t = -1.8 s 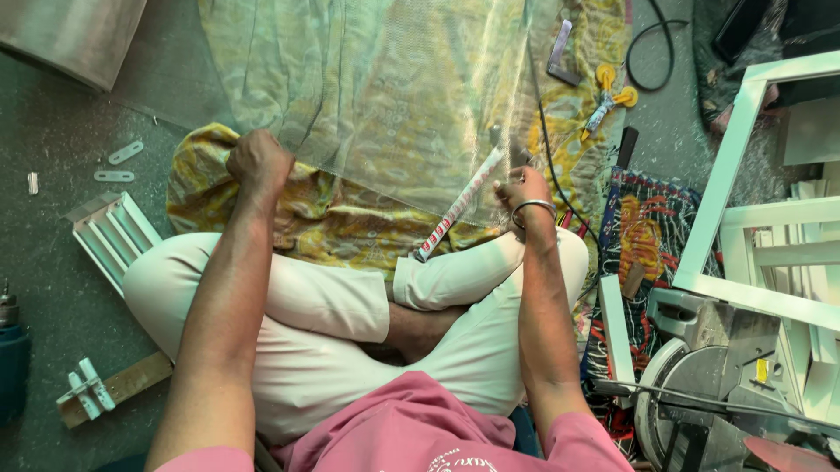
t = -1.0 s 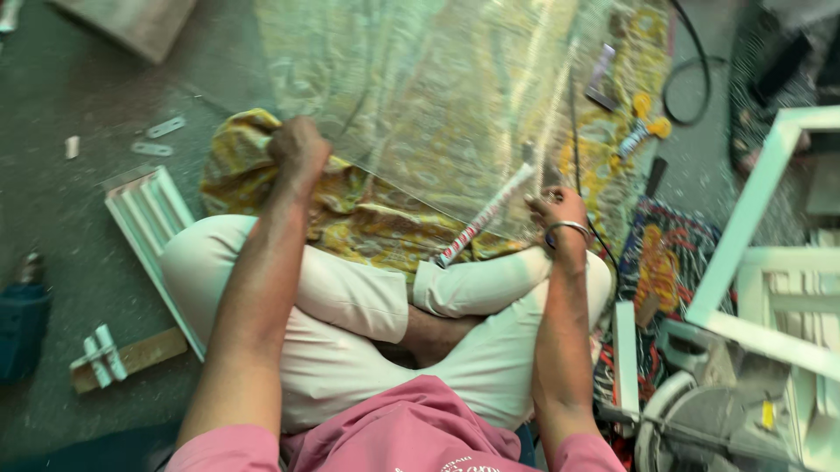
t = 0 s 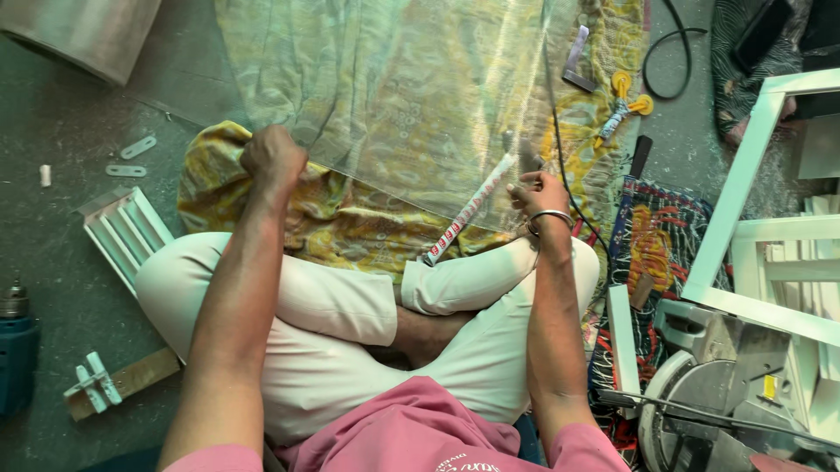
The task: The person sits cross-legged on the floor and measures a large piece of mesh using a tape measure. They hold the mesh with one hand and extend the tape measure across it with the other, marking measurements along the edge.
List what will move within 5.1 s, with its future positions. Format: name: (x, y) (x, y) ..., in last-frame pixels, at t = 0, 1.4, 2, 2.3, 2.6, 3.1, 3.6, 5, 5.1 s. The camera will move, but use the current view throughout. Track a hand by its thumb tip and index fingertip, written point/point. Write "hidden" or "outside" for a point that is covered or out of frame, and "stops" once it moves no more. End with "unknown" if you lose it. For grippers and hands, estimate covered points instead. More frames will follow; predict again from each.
wire mesh sheet: (374, 92) (366, 89) (367, 89) (371, 89) (363, 89) (359, 82) (367, 89) (356, 90) (359, 86)

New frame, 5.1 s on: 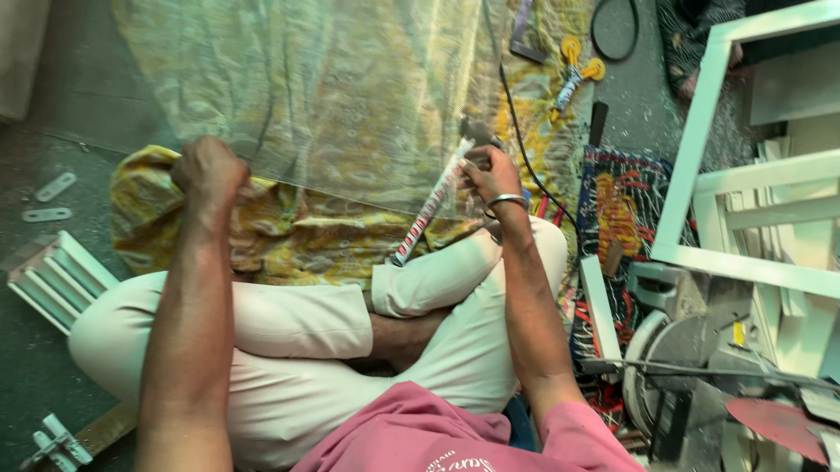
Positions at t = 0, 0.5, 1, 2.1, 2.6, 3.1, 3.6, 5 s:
wire mesh sheet: (295, 89) (308, 68) (298, 46) (297, 38) (300, 42) (300, 44) (299, 32) (300, 33)
left hand: (241, 171)/(231, 163) (242, 167)/(234, 164) (243, 168)/(233, 165) (247, 171)/(239, 171) (247, 167)/(242, 172) stops

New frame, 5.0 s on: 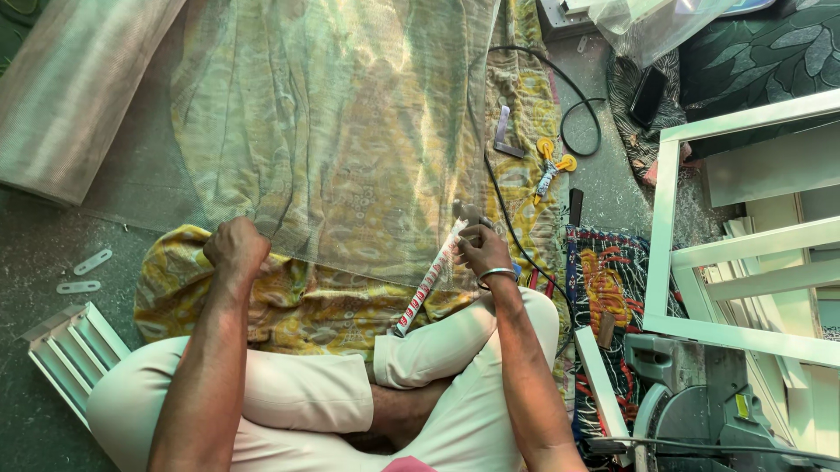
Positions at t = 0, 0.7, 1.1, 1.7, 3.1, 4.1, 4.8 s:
wire mesh sheet: (315, 131) (319, 119) (320, 122) (323, 127) (318, 131) (318, 147) (315, 152)
right hand: (458, 239)/(461, 236) (459, 235)/(461, 235) (458, 236)/(460, 236) (459, 235)/(463, 235) (464, 246)/(466, 242) (466, 222)/(454, 228) (464, 233)/(463, 240)

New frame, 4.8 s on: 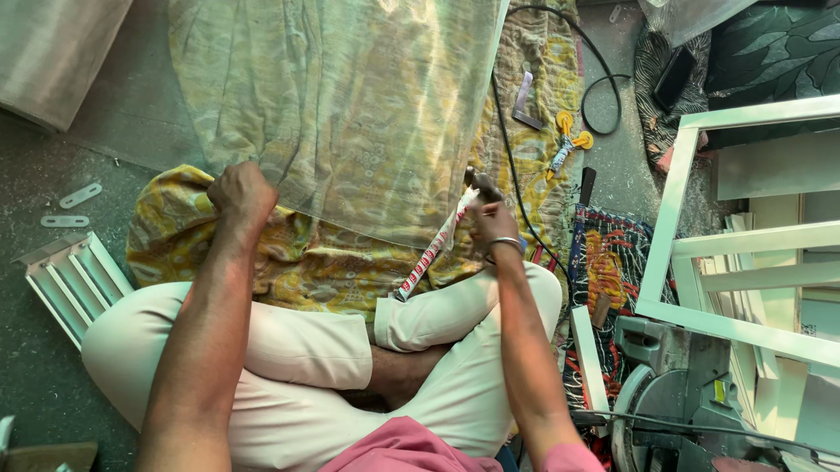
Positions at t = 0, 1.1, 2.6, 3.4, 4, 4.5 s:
wire mesh sheet: (322, 108) (319, 70) (330, 80) stops
hammer with red and white handle: (444, 236) (455, 241) (439, 227) (460, 200) (461, 204) (463, 214)
right hand: (473, 203)/(471, 210) (451, 220)/(462, 193) (434, 223)/(450, 202) (456, 220)/(468, 198) (457, 227)/(471, 207) (448, 227)/(473, 217)

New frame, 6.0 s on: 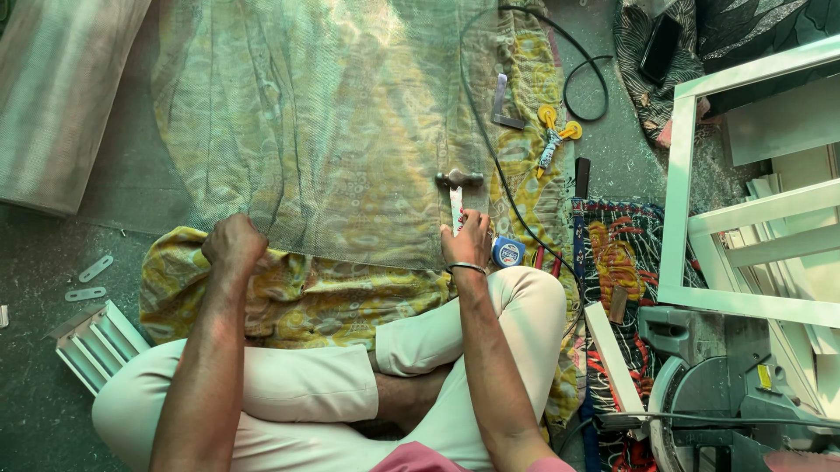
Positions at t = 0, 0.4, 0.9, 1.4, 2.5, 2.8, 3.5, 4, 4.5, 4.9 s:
wire mesh sheet: (312, 121) (313, 124) (318, 134) (318, 139) (316, 146) (318, 149) (321, 157) (322, 162) (318, 160) (314, 147)
right hand: (443, 228)/(466, 213) (421, 222)/(431, 211) (434, 220)/(440, 216) stops

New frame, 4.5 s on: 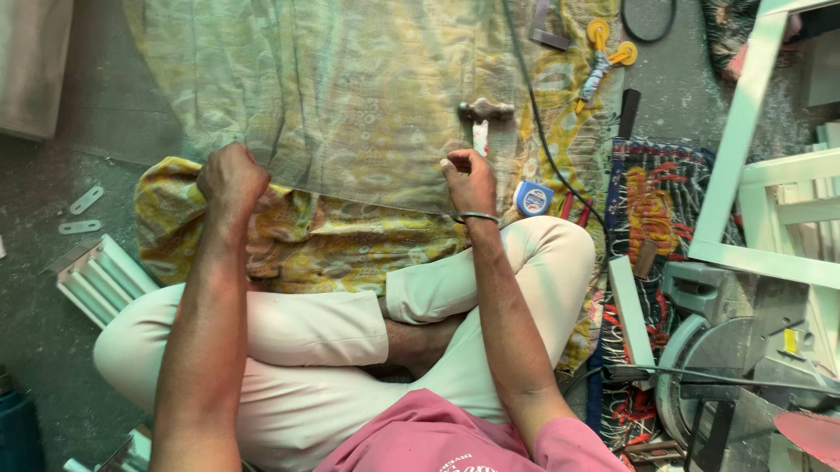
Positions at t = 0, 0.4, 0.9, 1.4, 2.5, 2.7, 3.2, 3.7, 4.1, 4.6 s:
wire mesh sheet: (315, 85) (309, 70) (306, 61) (306, 68) (310, 95) (311, 99) (316, 102) (321, 109) (323, 112) (320, 120)
right hand: (443, 163)/(449, 158) (441, 163)/(447, 157) (441, 166)/(447, 160) (450, 162)/(457, 157) (449, 168)/(469, 157) stops

